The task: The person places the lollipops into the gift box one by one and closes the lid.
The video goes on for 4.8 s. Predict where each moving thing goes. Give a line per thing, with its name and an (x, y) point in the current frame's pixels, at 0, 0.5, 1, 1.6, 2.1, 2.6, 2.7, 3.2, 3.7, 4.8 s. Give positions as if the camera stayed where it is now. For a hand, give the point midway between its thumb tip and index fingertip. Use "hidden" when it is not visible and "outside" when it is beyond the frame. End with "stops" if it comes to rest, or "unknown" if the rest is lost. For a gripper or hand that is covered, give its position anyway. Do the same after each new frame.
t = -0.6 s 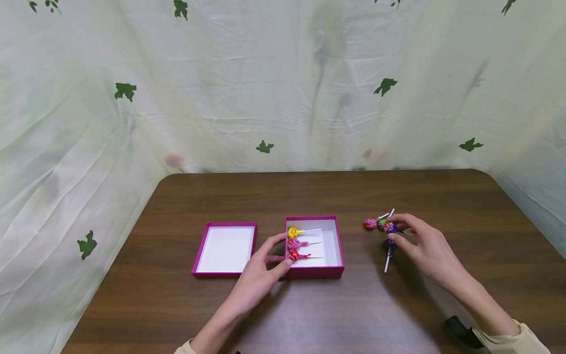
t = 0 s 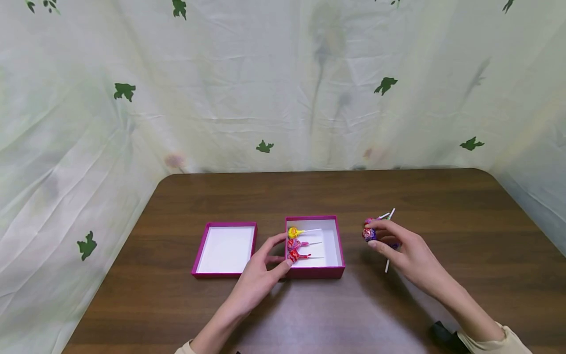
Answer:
purple lollipop: (370, 234) (353, 236) (329, 240) (311, 248) (306, 253) (301, 261) (300, 261) (298, 264) stops
right hand: (358, 236) (341, 239) (319, 243) (301, 251) (297, 256) (294, 261) (293, 262) (295, 265) (295, 263) (319, 251)

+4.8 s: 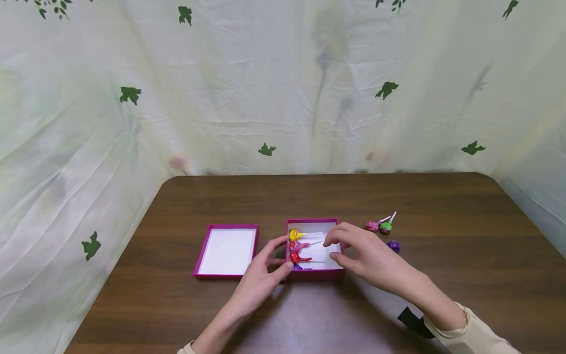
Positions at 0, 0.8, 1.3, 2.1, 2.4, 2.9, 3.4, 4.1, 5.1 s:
purple lollipop: (394, 246) (394, 246) (393, 246) (393, 242) (391, 245) (387, 245) (375, 238) (359, 233) (315, 232)
right hand: (320, 253) (366, 250) (380, 247) (383, 243) (381, 245) (377, 244) (365, 239) (349, 234) (307, 230)

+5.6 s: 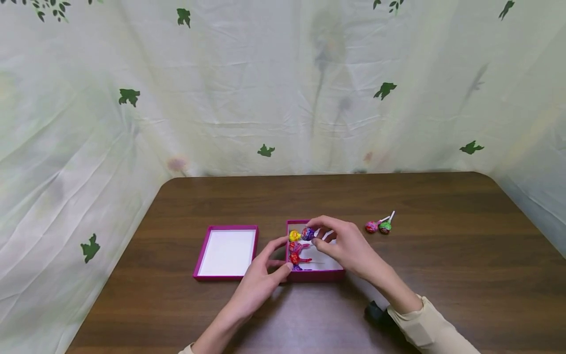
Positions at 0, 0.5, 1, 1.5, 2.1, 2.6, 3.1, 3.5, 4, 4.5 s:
right hand: (300, 235) (300, 237) (299, 237) (300, 237) (300, 238) (299, 237) (303, 239) (331, 234) (361, 230) (363, 228)

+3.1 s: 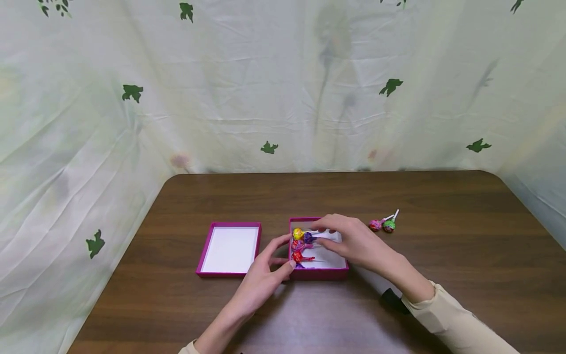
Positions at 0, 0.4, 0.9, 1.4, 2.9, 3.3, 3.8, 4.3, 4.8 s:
pink lollipop: (376, 225) (376, 225) (376, 225) (376, 225) (363, 224) (356, 229) (341, 232) (330, 234) (317, 241)
right hand: (306, 237) (335, 233) (364, 229) (367, 226) (356, 228) (347, 232) (333, 237) (321, 239) (308, 245)

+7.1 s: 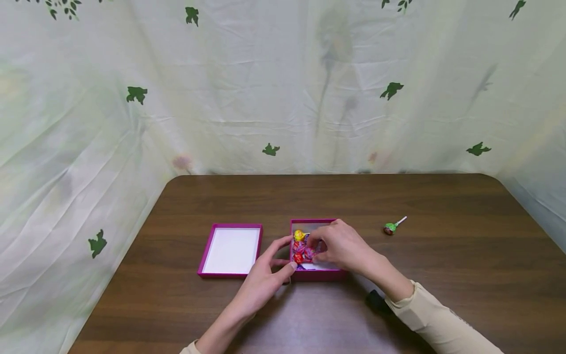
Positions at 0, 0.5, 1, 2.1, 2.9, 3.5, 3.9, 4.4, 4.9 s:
right hand: (303, 255) (303, 255) (304, 253) (336, 249) (371, 234) (384, 227) (381, 228) (379, 231) (373, 230)

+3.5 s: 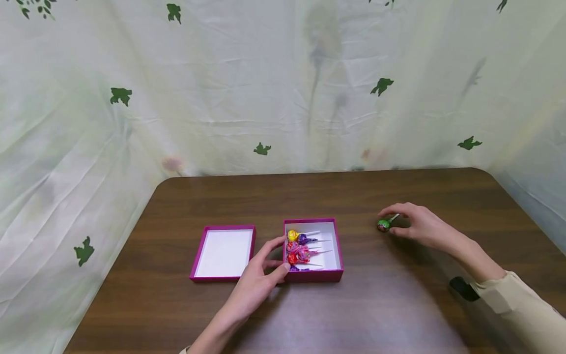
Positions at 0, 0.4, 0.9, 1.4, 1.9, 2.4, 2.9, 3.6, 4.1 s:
green lollipop: (383, 225) (383, 224) (381, 226) (377, 225) (373, 216) (367, 215) (352, 225) (328, 234) (315, 248)
right hand: (376, 225) (374, 226) (372, 229) (366, 228) (362, 220) (354, 217) (342, 228) (321, 236) (305, 250)

